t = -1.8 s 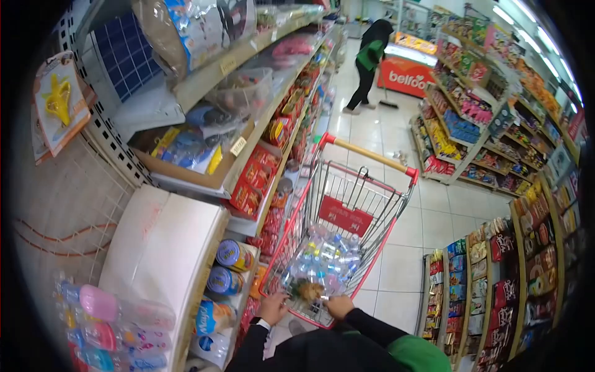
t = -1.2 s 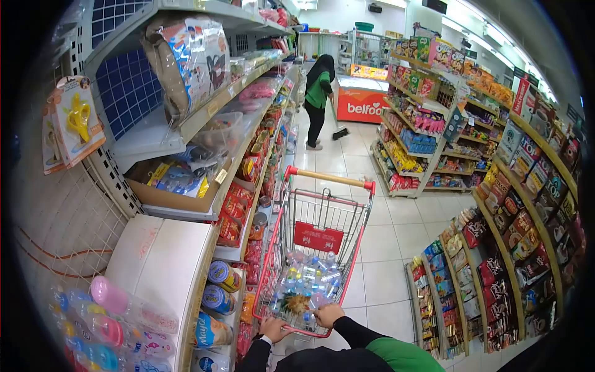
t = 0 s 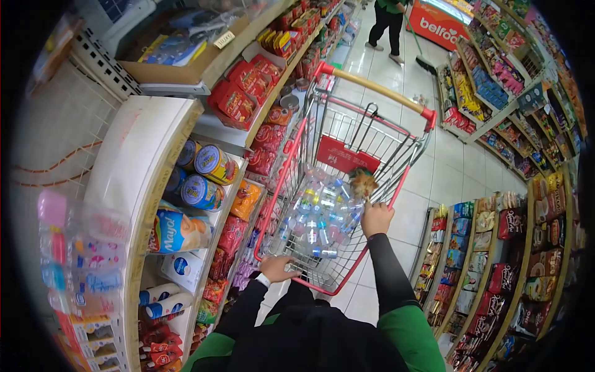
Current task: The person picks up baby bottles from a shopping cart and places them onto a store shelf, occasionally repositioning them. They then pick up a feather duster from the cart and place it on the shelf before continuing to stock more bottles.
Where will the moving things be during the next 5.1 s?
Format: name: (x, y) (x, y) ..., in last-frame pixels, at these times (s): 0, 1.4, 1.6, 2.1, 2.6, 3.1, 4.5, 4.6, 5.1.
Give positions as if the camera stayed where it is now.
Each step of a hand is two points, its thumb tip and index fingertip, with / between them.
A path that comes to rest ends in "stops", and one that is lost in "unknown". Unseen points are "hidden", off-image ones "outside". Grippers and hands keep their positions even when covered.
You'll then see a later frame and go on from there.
green and brown feather duster: (363, 183) (323, 178) (294, 251) (324, 202) (317, 210) (331, 223) (240, 329) (242, 328) (235, 336)
small baby bottle with white collar: hidden (301, 230) (295, 231) (278, 231) (270, 233) (238, 237) (185, 245) (129, 180) (119, 156)
red-trimmed wire shopping cart: (339, 181) (336, 165) stops
left hand: (299, 274)/(292, 260) (306, 240)/(289, 232) (304, 252)/(284, 246) (285, 252)/(273, 250) (303, 265)/(262, 279) (234, 281)/(253, 254) (255, 306)/(228, 281) (252, 302)/(228, 283) (250, 304)/(233, 291)
right hand: (369, 211)/(368, 204) (360, 201)/(358, 194) (353, 253)/(345, 249) (365, 219)/(362, 215) (362, 224)/(360, 218) (346, 226)/(344, 219) (191, 280)/(149, 216) (126, 222)/(103, 163) (114, 177)/(106, 142)

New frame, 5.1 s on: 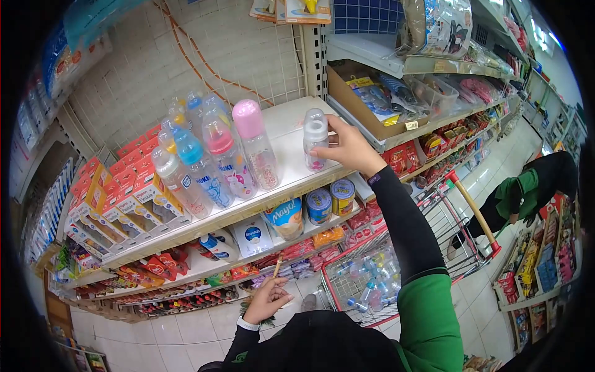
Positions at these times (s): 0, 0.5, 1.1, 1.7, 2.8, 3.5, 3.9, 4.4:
green and brown feather duster: (256, 309) (260, 296) (279, 279) (280, 299) (319, 255) stops
left hand: (292, 298)/(288, 281) (300, 301)/(296, 290) (316, 290)/(313, 282) (311, 307)/(309, 299) (346, 262)/(341, 251) stops
right hand: (312, 152)/(317, 125) (362, 170)/(372, 144) (363, 298)/(366, 295) (343, 297)/(346, 292) (371, 262)/(379, 254) (346, 275)/(355, 269) (403, 281)/(408, 281) (378, 276)/(388, 270)

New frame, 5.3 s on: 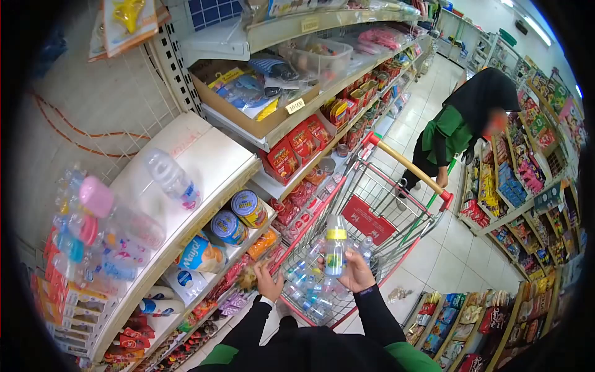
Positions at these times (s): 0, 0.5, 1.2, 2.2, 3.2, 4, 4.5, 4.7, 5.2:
green and brown feather duster: (248, 278) (241, 319) (232, 337) (232, 342) (208, 356) (202, 350) (202, 352) (201, 350) (200, 338)
small baby bottle with yellow collar: (335, 246) (369, 269) (362, 279) (288, 306) (230, 154) (196, 156) stops
left hand: (281, 271)/(270, 259) (270, 305)/(256, 297) (272, 326)/(255, 317) (289, 335)/(262, 323) (242, 335)/(217, 326) (224, 331)/(207, 323) (222, 330)/(205, 322) (222, 329)/(205, 321) (225, 322)/(211, 312)
right hand: (348, 251)/(330, 240) (383, 267)/(348, 261) (376, 279)/(338, 281) (302, 313)/(295, 289) (237, 166)/(238, 104) (183, 154)/(173, 118) (178, 160)/(171, 130) (182, 155)/(170, 130) (187, 159)/(170, 131)

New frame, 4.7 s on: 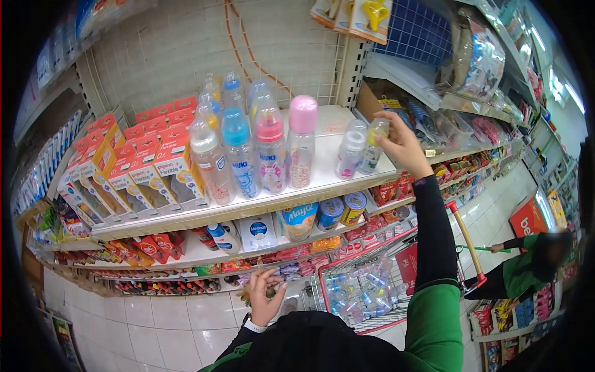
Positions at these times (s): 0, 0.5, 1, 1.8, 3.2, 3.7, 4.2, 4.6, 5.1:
green and brown feather duster: (247, 294) (249, 284) (257, 275) (290, 260) (331, 252) (333, 253) (337, 250) (332, 251) (327, 247)
small baby bottle with blue cap: hidden hidden hidden hidden hidden hidden (348, 311) (385, 276) (439, 248)
red-trimmed wire shopping cart: (395, 274) (395, 274) (395, 274) (395, 274) (401, 280) (403, 278) (405, 277) (406, 276) (408, 273)
left hand: (284, 285)/(274, 270) (286, 281)/(280, 267) (294, 278)/(290, 263) (322, 278)/(323, 262) (349, 262)/(352, 254) (350, 259)/(351, 253) (347, 260)/(348, 255) (349, 258)/(350, 254) (350, 252)/(351, 246)
right hand: (377, 139)/(375, 118) (380, 143)/(376, 119) (377, 145)/(377, 118) (414, 176)/(434, 154) (394, 317)/(401, 309) (366, 298)/(366, 295) (336, 316)/(345, 313) (386, 278)/(384, 275) (446, 257)/(438, 241)

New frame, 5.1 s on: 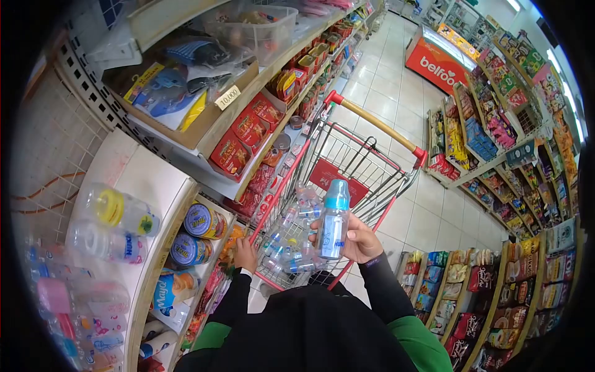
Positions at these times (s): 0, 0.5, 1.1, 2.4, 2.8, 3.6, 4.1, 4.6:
green and brown feather duster: (229, 260) (228, 289) (262, 331) (241, 365) (245, 371) (248, 370) (244, 365) (244, 364)
small baby bottle with blue cap: (333, 219) (343, 208) (253, 265) (80, 317) (91, 294) (100, 275) stops
left hand: (253, 244)/(249, 238) (255, 273)/(240, 266) (276, 317)/(235, 309) (224, 364)/(196, 358) (230, 371)/(204, 368) (232, 371)/(207, 369) (228, 365)/(203, 361) (227, 363)/(202, 357)
right hand: (350, 233)/(326, 203) (374, 193)/(313, 187) (263, 268)/(222, 259) unknown

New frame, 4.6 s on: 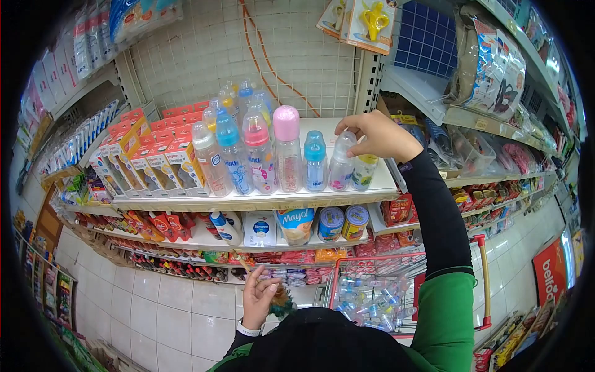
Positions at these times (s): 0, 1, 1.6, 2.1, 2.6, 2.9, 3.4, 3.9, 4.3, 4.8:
green and brown feather duster: (280, 300) (284, 299) (286, 301) (302, 293) (363, 279) (451, 283) (514, 244) (516, 261) (506, 264) (505, 261)
left hand: (275, 286)/(263, 266) (280, 284)/(270, 264) (282, 285)/(272, 267) (309, 299)/(307, 285) (369, 308)/(377, 293) (371, 307)/(375, 290) (336, 324)/(335, 304) (336, 323)/(338, 305) stops
right hand: (352, 157)/(340, 134) (372, 151)/(365, 133) (372, 153)/(363, 131) (376, 237)/(379, 227) (386, 287)/(388, 283) (485, 295)/(485, 295) (506, 296)/(505, 295) (482, 279)/(486, 277) (481, 278)/(484, 277) (484, 275)/(484, 275)

